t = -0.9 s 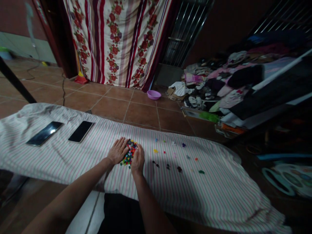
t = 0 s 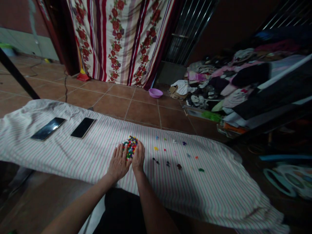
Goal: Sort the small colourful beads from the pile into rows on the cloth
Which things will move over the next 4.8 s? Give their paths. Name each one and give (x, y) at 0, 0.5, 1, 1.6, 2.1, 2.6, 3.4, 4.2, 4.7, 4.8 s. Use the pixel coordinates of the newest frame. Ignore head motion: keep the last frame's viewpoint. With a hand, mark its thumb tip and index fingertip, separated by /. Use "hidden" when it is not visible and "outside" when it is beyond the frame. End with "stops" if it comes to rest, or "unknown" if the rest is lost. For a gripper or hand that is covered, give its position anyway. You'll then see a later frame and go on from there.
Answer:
pile of small colourful beads: (131, 147) (133, 149) (130, 147) (131, 143) (129, 142) (130, 141) (133, 142) (135, 143) stops
left hand: (130, 159)/(127, 146) (135, 147)/(137, 140) (127, 159)/(128, 147) (131, 156)/(132, 146) (133, 161)/(136, 149) (135, 157)/(138, 147) unknown
right hand: (138, 148)/(137, 141) (138, 148)/(139, 142) (138, 148)/(138, 141) (138, 148)/(138, 142) (137, 148)/(137, 142) (137, 148)/(138, 142) (134, 145)/(138, 141) (137, 144)/(138, 140) (145, 145)/(142, 142) (146, 146)/(142, 142)

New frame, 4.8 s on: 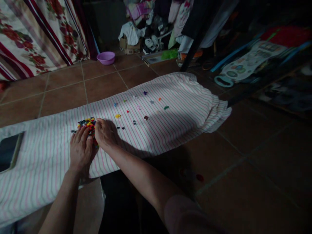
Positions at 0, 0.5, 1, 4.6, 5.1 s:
pile of small colourful beads: (87, 125) (85, 126) (85, 126) (88, 133) (92, 132)
left hand: (94, 140)/(94, 130) (95, 135)/(96, 125) (98, 139)/(100, 131) (91, 146)/(89, 137) (89, 141)/(88, 131)

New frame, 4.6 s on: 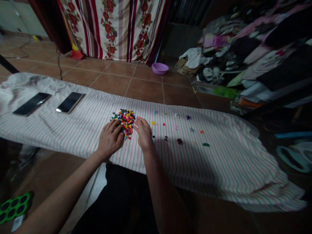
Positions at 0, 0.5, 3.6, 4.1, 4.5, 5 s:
orange bead: hidden (133, 126) (203, 133) stops
left hand: (123, 134)/(125, 126) (123, 129)/(125, 120) (126, 130)/(126, 124) (126, 129)/(127, 124) stops

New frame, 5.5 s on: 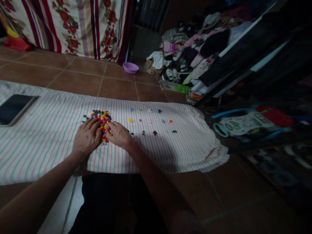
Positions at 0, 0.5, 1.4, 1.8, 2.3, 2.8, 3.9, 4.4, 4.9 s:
orange bead: (107, 126) (130, 122) (174, 122) stops
pink bead: hidden hidden hidden hidden hidden hidden (110, 122) (135, 118) (153, 121)
right hand: (108, 131)/(106, 131) (129, 125)/(127, 124) (177, 124)/(173, 123) (176, 124)/(173, 122) (155, 116)/(152, 114) (117, 123)/(114, 123) (112, 126)/(109, 125) (135, 118)/(133, 118) (156, 121)/(153, 119)

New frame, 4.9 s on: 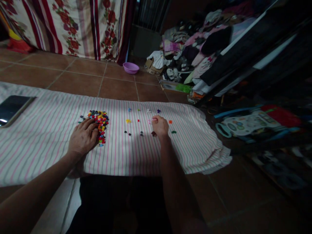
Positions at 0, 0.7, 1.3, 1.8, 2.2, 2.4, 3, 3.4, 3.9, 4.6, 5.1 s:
pink bead: hidden hidden hidden hidden hidden hidden (100, 129) (121, 124) (143, 121) (151, 122) (151, 122)
right hand: (155, 121)/(152, 119) (155, 122)/(151, 119) (123, 125)/(119, 125) (100, 136)/(97, 137) (97, 138)/(96, 138) (98, 138)/(96, 138) (103, 132)/(100, 132) (122, 125)/(120, 124) (142, 121)/(140, 120) (155, 124)/(151, 121) (156, 122)/(153, 119)

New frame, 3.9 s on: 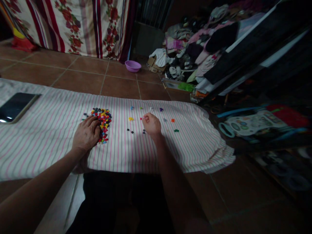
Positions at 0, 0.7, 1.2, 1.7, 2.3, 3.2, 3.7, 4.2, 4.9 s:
pink bead: (146, 119) (154, 120) stops
light blue bead: (104, 142) (104, 142) (104, 142) (104, 142) (104, 143) (110, 145) (117, 138) (134, 111) (133, 108)
left hand: (99, 127)/(102, 124) (99, 127)/(101, 124) (98, 126)/(101, 124) (98, 125)/(101, 123) (95, 127)/(99, 124) (102, 136)/(104, 130) (102, 135)/(104, 129) (103, 134)/(103, 126) (102, 132)/(103, 125)
right hand: (144, 119)/(143, 118) (157, 122)/(154, 120) (158, 121)/(156, 117) (120, 133)/(115, 132) (104, 143)/(103, 143) (109, 147)/(108, 145) (117, 138)/(115, 137) (136, 114)/(133, 112) (134, 109)/(132, 108)

